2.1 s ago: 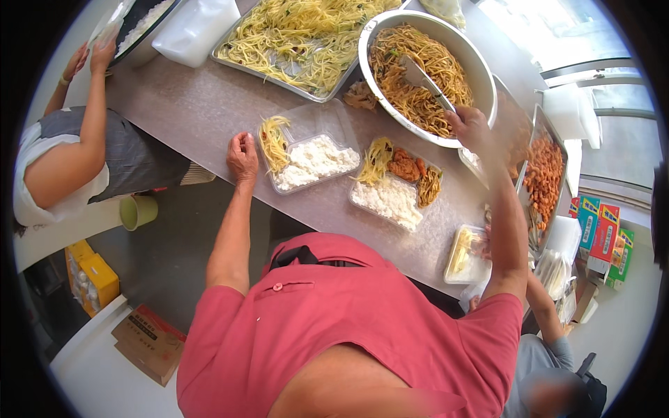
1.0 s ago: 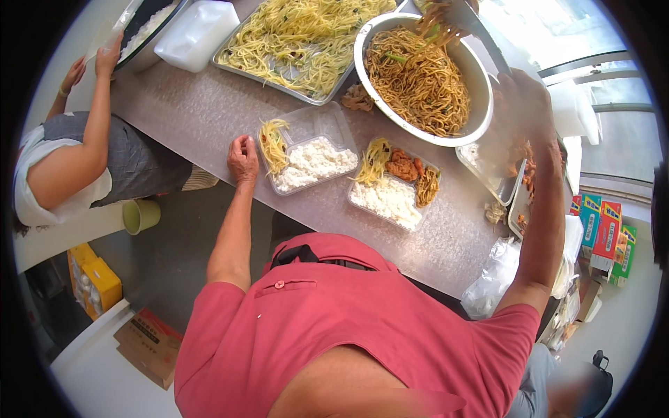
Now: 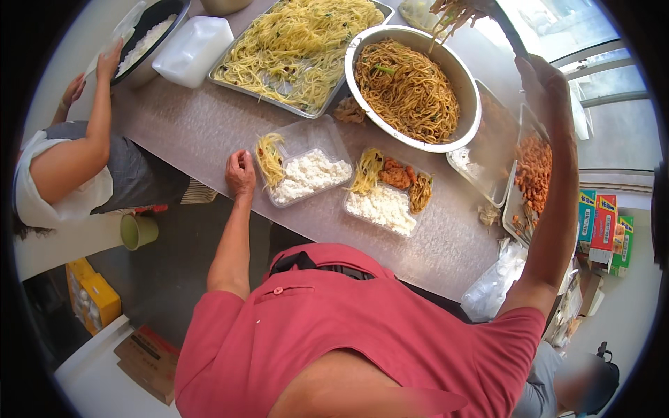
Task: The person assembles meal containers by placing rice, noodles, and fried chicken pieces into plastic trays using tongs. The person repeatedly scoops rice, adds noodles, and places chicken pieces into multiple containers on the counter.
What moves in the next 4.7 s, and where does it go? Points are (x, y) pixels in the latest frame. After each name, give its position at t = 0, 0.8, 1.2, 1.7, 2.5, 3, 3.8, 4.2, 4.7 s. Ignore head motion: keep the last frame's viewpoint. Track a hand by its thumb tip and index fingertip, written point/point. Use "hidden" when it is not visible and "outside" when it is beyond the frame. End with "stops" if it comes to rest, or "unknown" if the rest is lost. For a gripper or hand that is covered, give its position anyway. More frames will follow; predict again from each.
metal tongs: (508, 29) (406, 80) (356, 132) (347, 152) (348, 152) (347, 154) (348, 148) (360, 142) (401, 109)
portion of brown noodles: (458, 13) (372, 53) (332, 115) (327, 131) (323, 133) (322, 136) (326, 138) stops
left hand: (247, 152)/(243, 151) (250, 151)/(245, 150) (250, 151)/(246, 150) (250, 151)/(246, 151) (266, 171)/(260, 157) (267, 182)/(257, 159) stops
right hand: (517, 56)/(517, 61) (428, 126)/(433, 121) (373, 167)/(382, 159) (358, 180)/(374, 174) (369, 176)/(384, 171) (372, 180)/(387, 172) (371, 174)/(383, 169) (378, 172)/(391, 170) (414, 121)/(420, 122)

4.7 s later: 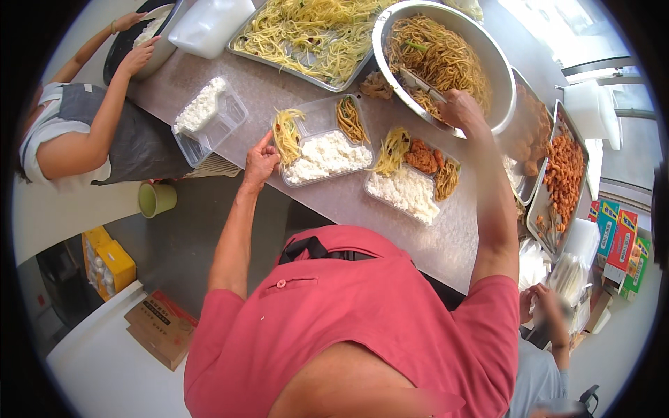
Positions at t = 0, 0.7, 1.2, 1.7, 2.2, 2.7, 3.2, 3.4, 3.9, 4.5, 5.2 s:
metal tongs: (426, 90) (433, 85) (438, 82) (408, 116) (376, 133) (372, 126) (366, 131) (373, 123) (444, 104) (458, 119) (443, 127)
small portion of brown noodles: hidden (416, 68) (406, 57) (361, 92) (345, 114) stops
left hand: (278, 155)/(272, 131) (281, 155)/(274, 130) (280, 155)/(274, 130) (279, 160)/(272, 134) (282, 158)/(274, 135) (281, 158)/(274, 135) (280, 158)/(274, 135) (278, 157)/(272, 134) (312, 124)/(311, 110) (363, 124)/(363, 119) (340, 117)/(346, 118)
right hand: (441, 104)/(447, 105) (450, 113)/(456, 119) (458, 127)/(461, 127) (435, 172)/(439, 159) (395, 166)/(406, 170) (387, 154)/(399, 156) (383, 164)/(399, 155) (388, 160)/(400, 156) (450, 131)/(460, 136) (456, 152)/(462, 154) (440, 162)/(448, 157)

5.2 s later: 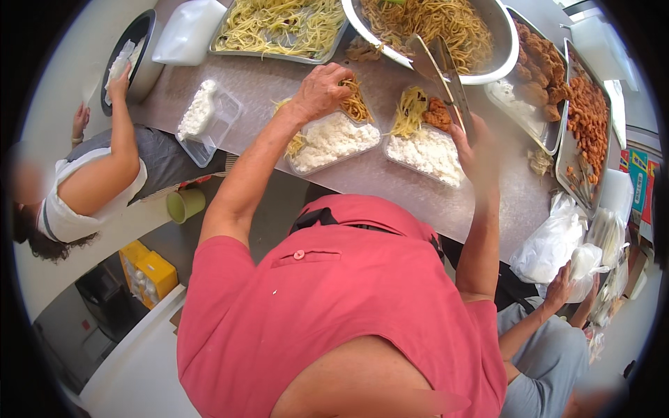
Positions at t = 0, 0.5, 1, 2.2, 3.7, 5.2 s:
metal tongs: (450, 86) (458, 88) (462, 93) (435, 98) (466, 97) (407, 126)
clear meal tray with rice: (330, 130) (330, 130) (330, 130) (330, 130) (367, 135) (373, 110)
left hand: (339, 93)/(346, 93) (371, 62)/(367, 48) (368, 97)/(363, 89) (316, 86)/(315, 79) (332, 121)/(343, 111) (347, 104)/(351, 96)
right hand: (453, 125)/(462, 118) (463, 131)/(473, 121) (465, 137)/(475, 131) (445, 143)/(457, 139) (461, 117)/(476, 128) (405, 153)/(413, 158)

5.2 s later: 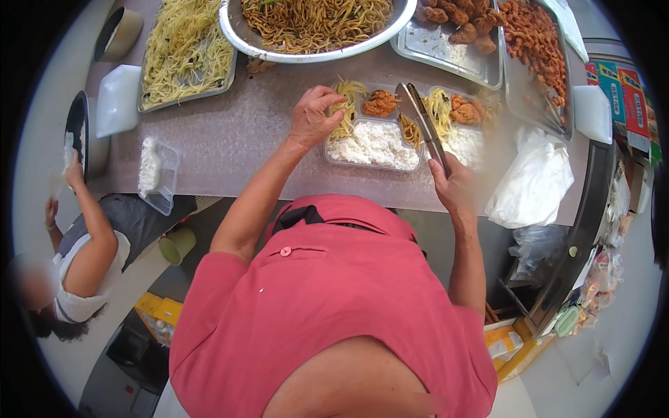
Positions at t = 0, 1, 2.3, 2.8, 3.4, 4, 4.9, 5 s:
metal tongs: (424, 125) (529, 60) (441, 111) (429, 122) (434, 121) (435, 110) (434, 100) (429, 101)
fried chicken piece: (380, 102) (380, 102) (380, 102) (384, 85) (393, 86) (400, 86) (387, 83) (387, 83)
small orange fried strips: hidden hidden (418, 70) (405, 84) (405, 90) stops
left hand: (340, 108)/(342, 96) (287, 93)/(274, 83) (320, 79)/(314, 69) (377, 97)/(376, 85) (388, 96)/(388, 87) (398, 97)/(399, 91) (370, 79)/(371, 68) (348, 79)/(347, 67)
right hand: (432, 160)/(439, 162) (525, 75)/(532, 86) (458, 149)/(460, 151) (437, 155)/(446, 159) (441, 158)/(446, 167) (443, 144)/(449, 150) (442, 135)/(448, 141) (440, 134)/(447, 139)

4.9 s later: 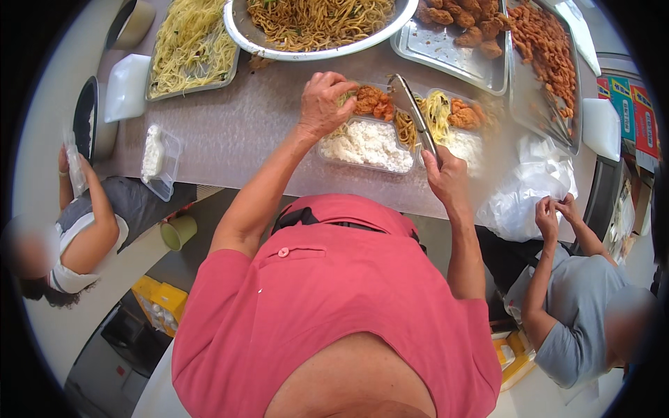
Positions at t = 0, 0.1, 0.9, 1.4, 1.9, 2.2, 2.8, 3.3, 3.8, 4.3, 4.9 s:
metal tongs: (416, 117) (412, 119) (341, 116) (300, 142) (286, 120) (246, 106) (221, 42) (204, 24) (199, 62) (190, 51) (175, 65)
clear meal tray with rice: (161, 161) (161, 161) (161, 161) (161, 161) (161, 161) (161, 161) (176, 152) (189, 134) (187, 131) stops
portion of yellow shredded potato: hidden hidden hidden hidden hidden hidden hidden hidden hidden (178, 58) (159, 71)
left hand: (350, 98)/(352, 86) (328, 98)/(328, 86) (251, 126)/(247, 114) (279, 68)/(284, 59) (261, 83)/(257, 56) (186, 123)/(177, 107) (162, 185)/(159, 179) (170, 169)/(166, 163) stops
right hand: (425, 153)/(432, 161) (423, 153)/(431, 158) (352, 157)/(360, 149) (307, 186)/(318, 173) (293, 166)/(302, 149) (260, 147)/(267, 130) (232, 58)/(252, 67) (210, 36)/(228, 35) (216, 67)/(225, 49) (202, 57)/(216, 47) (192, 74)/(204, 64)

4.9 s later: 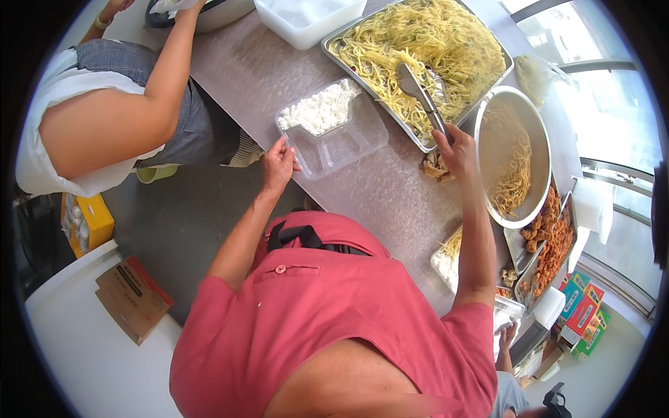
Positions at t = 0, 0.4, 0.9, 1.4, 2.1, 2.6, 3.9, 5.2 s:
metal tongs: (425, 101) (402, 129) (385, 141) (379, 129) (413, 88) (422, 87) (370, 121) (420, 172)
clear meal tray with rice: (331, 127) (329, 127) (325, 127) (322, 126) (321, 127) (320, 125) (318, 123) (339, 151)
portion of yellow shredded potato: (402, 78) (380, 98) (362, 119) (362, 121) (360, 118) (360, 118) (360, 118) (359, 123)
left hand: (293, 148)/(289, 135) (291, 148)/(287, 135) (288, 147)/(284, 136) (288, 148)/(283, 135) (285, 147)/(281, 136) (285, 147)/(281, 134) (283, 145)/(280, 134) (295, 158)/(298, 149)
right hand: (436, 132)/(443, 135) (412, 166)/(422, 159) (397, 176)/(410, 167) (391, 163)/(404, 154) (418, 118)/(434, 117) (427, 118)/(437, 126) (388, 158)/(400, 154) (414, 208)/(421, 217)

